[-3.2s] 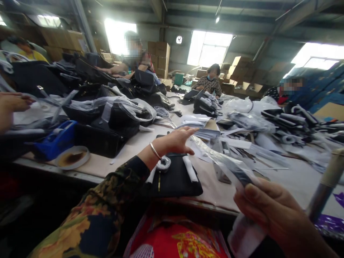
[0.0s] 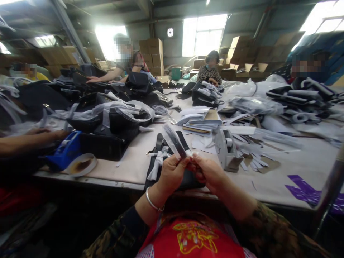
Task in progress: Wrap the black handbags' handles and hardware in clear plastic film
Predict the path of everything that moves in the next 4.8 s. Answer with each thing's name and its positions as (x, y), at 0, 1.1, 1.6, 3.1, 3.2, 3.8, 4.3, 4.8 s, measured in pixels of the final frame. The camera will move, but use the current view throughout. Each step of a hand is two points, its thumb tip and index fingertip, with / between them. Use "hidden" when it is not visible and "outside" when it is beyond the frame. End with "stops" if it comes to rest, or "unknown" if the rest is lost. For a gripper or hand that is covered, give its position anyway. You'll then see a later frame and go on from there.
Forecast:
plastic-wrapped black strap: (177, 143) (178, 149) (179, 151) (178, 150) (178, 149) (169, 152) (175, 152) (174, 154)
left hand: (189, 157)/(191, 160) (185, 165)/(182, 172) (186, 171)/(187, 176) (185, 170)/(181, 178) (185, 173)/(183, 182) (174, 168)/(173, 175) (182, 174)/(184, 182) (175, 167)/(173, 178)
right hand: (192, 155)/(193, 168) (188, 161)/(187, 165) (183, 162)/(188, 170) (183, 173)/(188, 181) (183, 166)/(188, 177) (179, 177)/(180, 182) (175, 170)/(182, 177) (178, 177)/(181, 182)

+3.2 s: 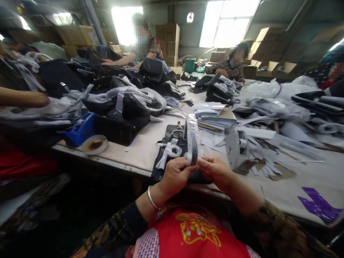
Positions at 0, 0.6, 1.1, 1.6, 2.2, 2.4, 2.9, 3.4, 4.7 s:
plastic-wrapped black strap: (192, 142) (182, 143) (188, 145) (187, 146) (189, 151) (194, 155) (191, 154) (188, 152) (186, 146)
left hand: (197, 166)/(194, 175) (188, 160)/(184, 167) (193, 168)/(194, 175) (188, 159)/(184, 170) (189, 166)/(189, 173) (192, 175)/(192, 182) (189, 172)/(189, 177) (188, 157)/(186, 168) (190, 145)/(184, 152)
right hand: (196, 159)/(198, 171) (191, 170)/(190, 175) (187, 163)/(192, 170) (189, 169)/(191, 175) (193, 166)/(195, 173) (191, 153)/(198, 161) (197, 155)/(199, 169) (189, 168)/(195, 176) (189, 158)/(191, 163)

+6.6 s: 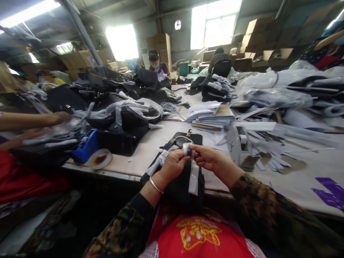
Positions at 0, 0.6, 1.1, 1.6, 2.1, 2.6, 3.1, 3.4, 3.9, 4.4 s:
black handbag: (182, 176) (180, 173) (179, 173) (176, 167) (171, 165) stops
plastic-wrapped black strap: (188, 150) (187, 149) (191, 153) (191, 153) (190, 151) (188, 161) (185, 163) stops
white wrapping paper: (194, 178) (194, 178) (194, 178) (195, 182) (188, 175) (188, 174) (185, 174) (185, 175) (185, 175) (183, 171)
left hand: (189, 158)/(189, 162) (192, 150)/(188, 158) (194, 153)/(190, 161) (201, 169)/(188, 167) (194, 175)/(188, 175) (197, 177)/(189, 171) (197, 175)/(191, 183) (196, 174)/(190, 183) (194, 171)/(195, 176) (192, 167)/(195, 174)
right hand: (187, 145)/(192, 152) (189, 156)/(190, 161) (193, 153)/(199, 163) (187, 152)/(193, 155) (189, 155)/(195, 158) (189, 167)/(194, 171) (195, 164)/(195, 173) (188, 166)/(196, 173) (187, 167)/(193, 173) (187, 165)/(193, 173)

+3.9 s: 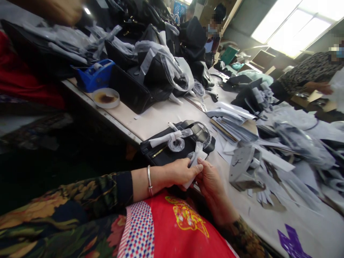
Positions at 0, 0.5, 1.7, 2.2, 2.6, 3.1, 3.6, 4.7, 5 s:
plastic-wrapped black strap: (196, 154) (196, 153) (196, 155) (205, 154) (208, 154) (203, 155) (201, 155) (200, 161) (197, 160)
white wrapping paper: (196, 166) (198, 162) (203, 165) (212, 162) (217, 164) (211, 163) (207, 161) (205, 160) (202, 161)
small cardboard strip: hidden hidden hidden hidden hidden (262, 184) (282, 187) (204, 169) (202, 187)
left hand: (204, 167)/(197, 169) (203, 162)/(199, 168) (199, 163)/(190, 168) (207, 166)/(189, 169) (211, 168)/(191, 170) (205, 166)/(189, 170) (202, 165)/(186, 168) (199, 154)/(192, 164) (198, 158)/(192, 166)
right hand: (198, 158)/(198, 166) (199, 158)/(199, 167) (198, 163)/(195, 156) (295, 195)/(294, 196) unknown

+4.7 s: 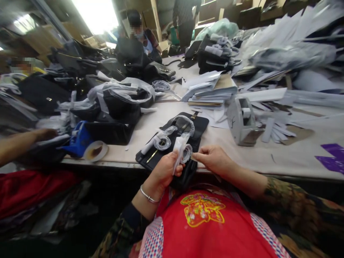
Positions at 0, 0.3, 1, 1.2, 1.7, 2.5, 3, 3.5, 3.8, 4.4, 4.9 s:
plastic-wrapped black strap: (185, 152) (185, 152) (176, 149) (177, 150) (176, 153) (174, 152) (172, 153) (177, 156) (177, 156) (176, 155) (178, 154)
white wrapping paper: (178, 153) (179, 154) (181, 153) (182, 153) (181, 154) (181, 155) (178, 155) (180, 162) (180, 164) (179, 161) (182, 160)
small cardboard strip: (193, 156) (204, 171) hidden hidden hidden hidden (189, 162) hidden hidden hidden hidden
left hand: (178, 148)/(183, 158) (180, 151)/(184, 160) (182, 156)/(183, 166) (183, 158)/(185, 164) (182, 160)/(184, 166) (182, 159)/(183, 167) (178, 156)/(182, 169) (185, 162)/(186, 171) (186, 164)/(187, 169) (188, 162)/(186, 170) (189, 161)/(189, 165)
right hand: (192, 154)/(201, 162) (188, 156)/(189, 160) (183, 160)/(188, 161) (181, 161)/(187, 164) (180, 161)/(181, 160) (177, 158)/(176, 155) (189, 175)/(184, 157) (181, 157)/(185, 161) (180, 162)/(184, 164) (179, 159)/(184, 163) (181, 159)/(177, 159)

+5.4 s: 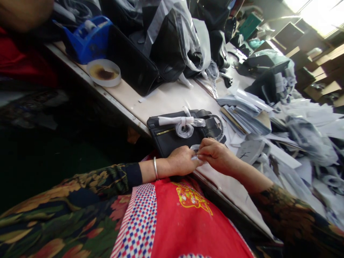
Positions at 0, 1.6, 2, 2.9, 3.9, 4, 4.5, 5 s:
left hand: (204, 162)/(195, 165) (203, 159)/(196, 165) (202, 155)/(198, 161) (206, 156)/(197, 156) (204, 156)/(198, 156) (202, 156)/(197, 157) (198, 156)/(192, 155) (197, 157)/(193, 156)
right hand: (198, 155)/(199, 161) (202, 163)/(197, 158) (201, 160)/(197, 157) unknown

